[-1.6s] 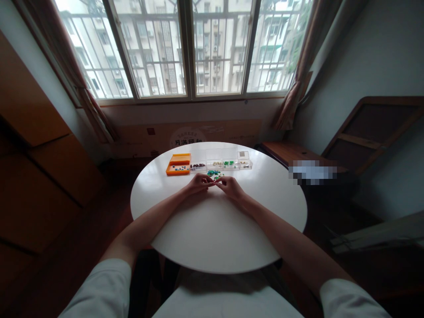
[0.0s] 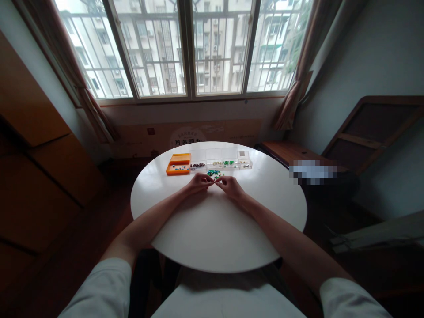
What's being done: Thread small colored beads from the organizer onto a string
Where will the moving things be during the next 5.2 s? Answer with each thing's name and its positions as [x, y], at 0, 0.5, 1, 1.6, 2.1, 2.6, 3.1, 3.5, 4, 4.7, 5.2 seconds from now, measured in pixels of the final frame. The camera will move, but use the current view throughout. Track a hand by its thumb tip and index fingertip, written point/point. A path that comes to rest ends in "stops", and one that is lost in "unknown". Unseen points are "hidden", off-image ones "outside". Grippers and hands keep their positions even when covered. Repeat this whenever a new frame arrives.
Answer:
small bead: [215, 181] [215, 181] [215, 181] [216, 181] [215, 182] [215, 182] [215, 182] [215, 183] [215, 183] [215, 182] [205, 173]
left hand: [215, 184]/[214, 184] [215, 184]/[214, 184] [215, 184]/[214, 183] [215, 184]/[215, 183] [215, 184]/[214, 184] [215, 184]/[214, 184] [216, 185]/[212, 185] [216, 186]/[213, 186] [216, 185]/[215, 184] [216, 185]/[215, 184] [208, 174]/[206, 174]

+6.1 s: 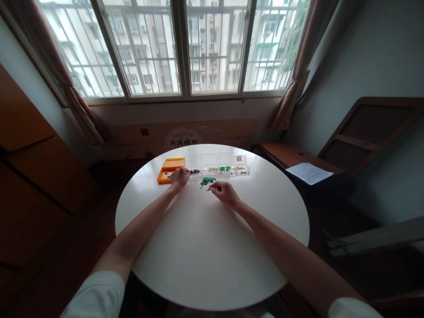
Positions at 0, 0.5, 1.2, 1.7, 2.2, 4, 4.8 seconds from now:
left hand: [189, 173]/[189, 173] [202, 184]/[205, 183] [203, 186]/[207, 185] stops
right hand: [212, 189]/[210, 190] [216, 178]/[214, 179] [216, 180]/[215, 180] [214, 181]/[212, 182] [213, 182]/[211, 183] unknown

